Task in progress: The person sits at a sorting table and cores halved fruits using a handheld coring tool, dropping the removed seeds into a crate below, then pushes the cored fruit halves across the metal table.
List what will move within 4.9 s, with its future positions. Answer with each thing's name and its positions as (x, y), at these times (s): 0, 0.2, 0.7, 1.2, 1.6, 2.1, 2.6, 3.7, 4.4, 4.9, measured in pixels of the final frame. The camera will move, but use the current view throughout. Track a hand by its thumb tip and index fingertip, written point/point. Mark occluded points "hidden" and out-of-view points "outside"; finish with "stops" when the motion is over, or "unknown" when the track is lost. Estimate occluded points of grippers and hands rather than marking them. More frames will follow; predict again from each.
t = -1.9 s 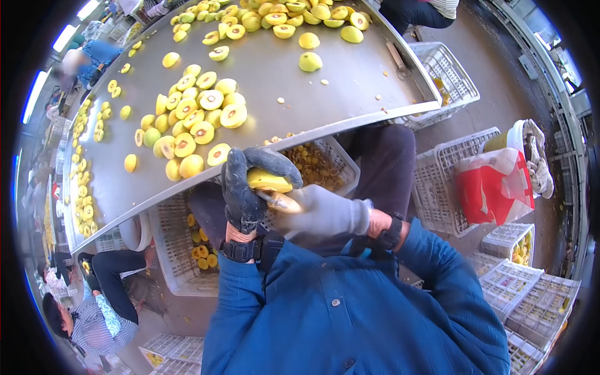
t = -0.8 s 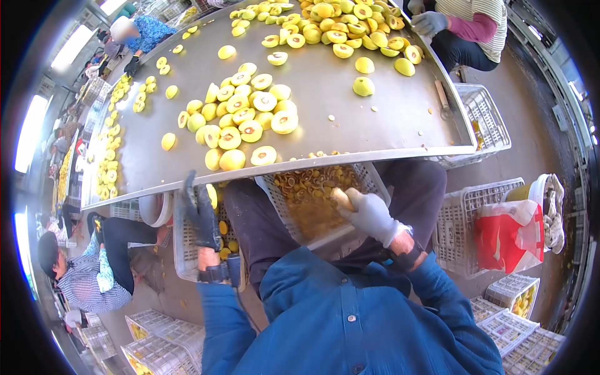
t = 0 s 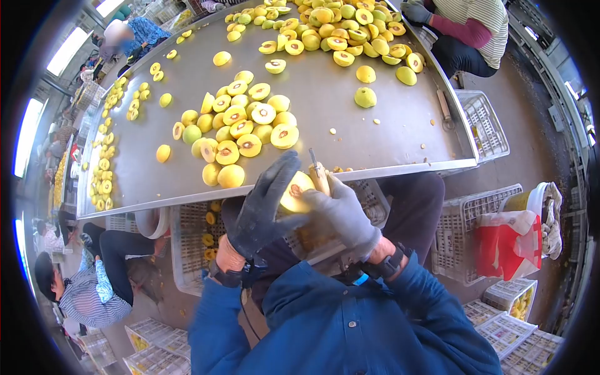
wooden-handled coring tool: (320, 176) (315, 185) (319, 223) (320, 224) (330, 246) (346, 227) (345, 236) (361, 130) (335, 141) (330, 147)
yellow peach half: (297, 191) (290, 201) (306, 216) (309, 215) (337, 231) (290, 199) hidden hidden hidden hidden
yellow peach half: (284, 136) (284, 136) (284, 136) (284, 136) (284, 136) (284, 136) (284, 136) (327, 152) (331, 153) (329, 139)
yellow peach half: (248, 144) (248, 144) (248, 144) (248, 144) (248, 144) (248, 144) (248, 144) (248, 144) (281, 150) (307, 155)
left hand: (301, 205)/(288, 156) (307, 208)/(283, 169) (289, 206)/(298, 178) (307, 206)/(303, 183) (332, 223)/(348, 205) (262, 183)/(290, 167) (268, 156)/(256, 139) (313, 168)/(317, 146) (279, 152)/(273, 136) (306, 163)/(299, 141)
right hand: (306, 192)/(306, 179) (302, 201)/(301, 190) (318, 240)/(332, 234) (321, 240)/(331, 233) (327, 261)/(330, 256) (348, 238)/(356, 231) (349, 244)/(355, 237) (353, 143)/(359, 138) (339, 156)/(334, 138) (318, 161)/(320, 147)

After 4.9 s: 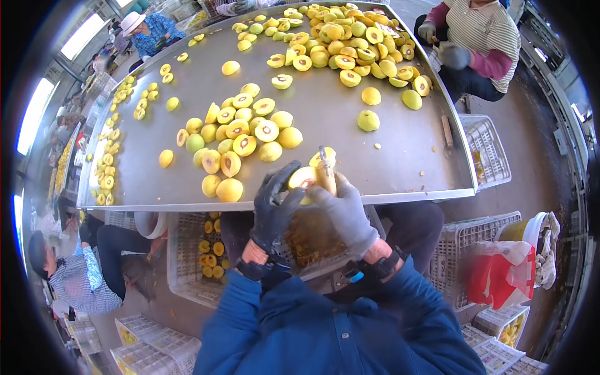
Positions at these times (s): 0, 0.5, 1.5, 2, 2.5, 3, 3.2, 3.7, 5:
wooden-handled coring tool: (325, 174) (298, 225) (302, 251) (304, 253) (311, 247) (319, 247) (316, 248) (326, 257) (303, 248)
yellow peach half: (303, 181) (281, 217) (279, 238) (288, 247) (293, 247) (298, 246) (296, 248) (298, 248) (284, 244)
left hand: (300, 190)/(295, 166) (248, 209)/(275, 183) (249, 225)/(285, 216) (248, 243)/(291, 243) (262, 228)/(301, 219) (265, 232)/(306, 217) (262, 226)/(303, 219) (265, 226)/(309, 220) (240, 222)/(288, 213)
right hand: (312, 188)/(316, 173) (299, 245)/(307, 228) (298, 266)/(311, 259) (307, 266)/(321, 255) (312, 267)/(325, 258) (320, 269)/(330, 255) (324, 267)/(333, 254) (318, 270)/(320, 250) (306, 259)/(318, 254)

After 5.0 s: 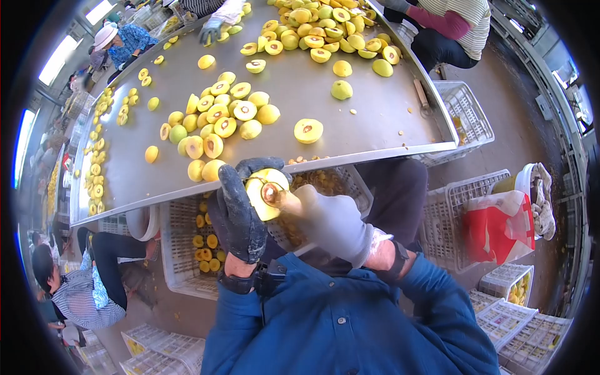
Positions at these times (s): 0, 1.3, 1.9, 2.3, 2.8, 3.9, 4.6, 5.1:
wooden-handled coring tool: (288, 202) (299, 218) (302, 212) (305, 167) (276, 206) (329, 195) (329, 202) (331, 195)
yellow peach half: (266, 193) (293, 192) (265, 177) (267, 193) (259, 190) hidden hidden hidden
yellow peach half: (194, 147) (194, 147) (194, 147) (194, 147) (194, 147) (194, 147) (203, 142) (379, 90)
left hand: (221, 170)/(267, 165) (279, 172)/(304, 181) (240, 161)/(271, 158) (241, 175)/(270, 168) (269, 188)/(270, 181) (188, 218)/(169, 207) (214, 150)/(193, 128) (376, 98)/(373, 77)
right hand: (292, 214)/(303, 206) (296, 237)/(293, 233) (312, 222)/(316, 212) (289, 189)/(291, 169) (274, 212)/(268, 181) (323, 207)/(324, 196) (324, 210)/(326, 201) (329, 204)/(331, 197)

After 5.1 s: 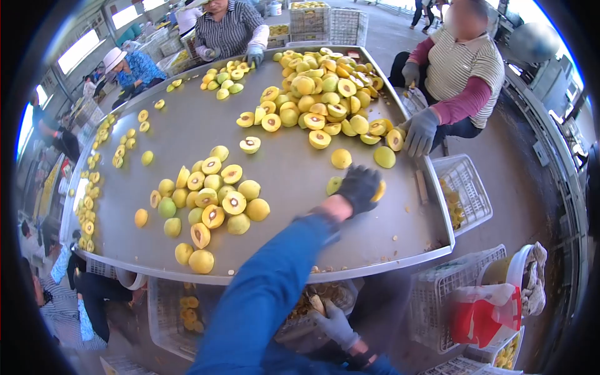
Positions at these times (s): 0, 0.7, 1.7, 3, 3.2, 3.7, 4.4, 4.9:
wooden-handled coring tool: (316, 302) (306, 311) (273, 319) (275, 329) (275, 331) (268, 339) (267, 343) (296, 300)
yellow peach half: (378, 190) (383, 166) stops
yellow peach half: (200, 234) (202, 232) (241, 311) (261, 330) (262, 335) (256, 333) (262, 342) (223, 301)
left hand: (373, 201)/(373, 176) (210, 239)/(188, 221) (207, 305)/(238, 279) (246, 319)/(262, 302) (242, 324)/(258, 303) (249, 325)/(252, 299) (225, 322)/(269, 324) (193, 294)/(216, 276)
right hand: (312, 312)/(315, 302) (302, 321)/(305, 310) (268, 332)/(277, 319) (270, 344)/(271, 340) (273, 347)/(270, 340) (266, 356)/(264, 345) (272, 362)/(273, 350) (300, 306)/(304, 301)

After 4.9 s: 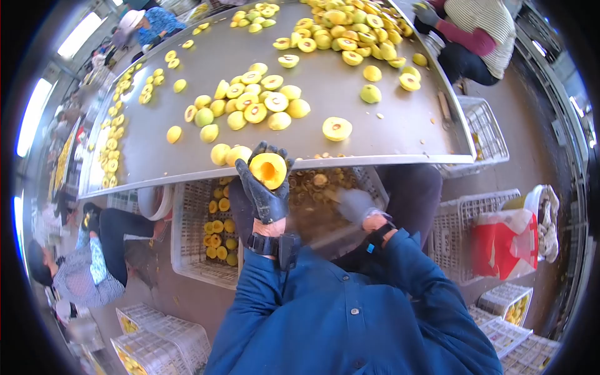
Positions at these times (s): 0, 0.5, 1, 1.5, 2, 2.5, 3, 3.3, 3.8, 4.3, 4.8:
wooden-handled coring tool: (332, 196) (338, 193) (313, 188) (311, 180) (323, 184) (333, 175) (345, 182) (325, 181) (317, 183) (324, 187) (322, 198)
yellow peach half: (238, 156) (238, 157) (246, 154) (294, 169) (306, 169) (301, 162) (309, 163) (306, 165) (302, 162) (316, 164) (317, 171)
left hand: (238, 163)/(263, 147) (237, 162)/(223, 150) (239, 147)/(248, 138) (307, 154)/(306, 150) (311, 156)/(306, 143) (288, 151)/(299, 131) (274, 150)/(305, 133) (280, 157)/(312, 140) (283, 156)/(294, 138) (303, 149)/(314, 135) (282, 148)/(322, 146)
right hand: (335, 202)/(339, 198) (335, 203)/(343, 195) (312, 198)/(317, 186) (313, 189)/(327, 186) (322, 200)/(333, 191) (323, 187)/(319, 178) (339, 189)/(353, 181) (325, 196)/(333, 188) (315, 201)/(324, 187) (322, 205)/(323, 197) (322, 213)/(326, 210)

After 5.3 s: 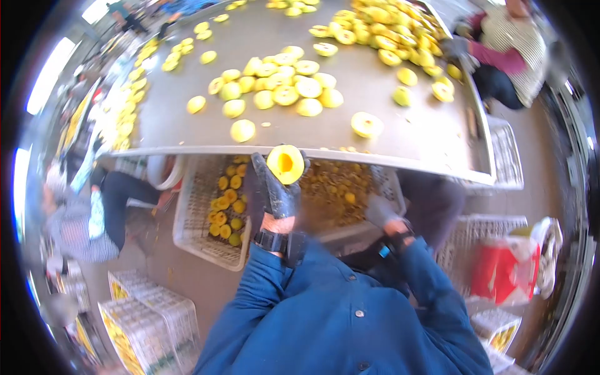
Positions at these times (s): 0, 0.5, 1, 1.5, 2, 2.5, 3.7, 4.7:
wooden-handled coring tool: (342, 185) (336, 178) (330, 172) (347, 172) (347, 185) (341, 185) (344, 195) (360, 194)
yellow peach half: (243, 130) (243, 130) (271, 137) (336, 156) (340, 168) (333, 163) (344, 174) (306, 155)
left hand: (253, 158)/(285, 149) (230, 137)/(213, 127) (276, 130)/(273, 118) (321, 136)/(334, 128) (316, 134)/(346, 144) (306, 147)/(333, 142) (316, 151)/(342, 145) (273, 139)/(303, 130)
right hand: (363, 205)/(367, 204) (355, 209)/(362, 204) (328, 183)/(335, 171) (340, 190)/(354, 181) (346, 201)/(359, 195) (337, 201)/(351, 194) (338, 212)/(349, 201) (361, 203)/(366, 196)

